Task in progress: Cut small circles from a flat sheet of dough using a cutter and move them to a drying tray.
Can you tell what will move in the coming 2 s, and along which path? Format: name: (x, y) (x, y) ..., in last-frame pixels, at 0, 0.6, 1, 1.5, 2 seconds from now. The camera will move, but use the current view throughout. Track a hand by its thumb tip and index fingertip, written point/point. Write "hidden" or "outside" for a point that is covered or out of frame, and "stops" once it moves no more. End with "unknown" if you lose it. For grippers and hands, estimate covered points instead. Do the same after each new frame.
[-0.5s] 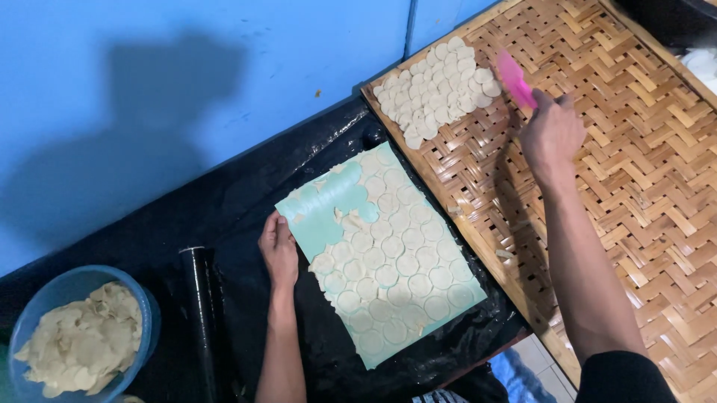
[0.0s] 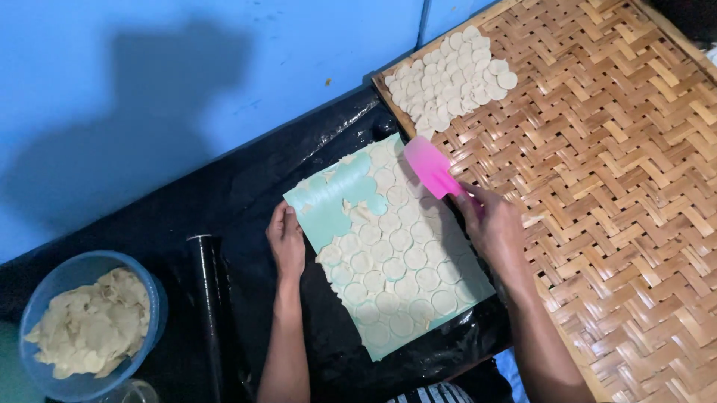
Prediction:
pink plastic spatula: (439, 178) (419, 186) (415, 180) (410, 179) (420, 180)
right hand: (462, 196)/(465, 181) (442, 205)/(439, 188) (437, 200)/(435, 184) (435, 200)/(432, 192) (443, 202)/(443, 186)

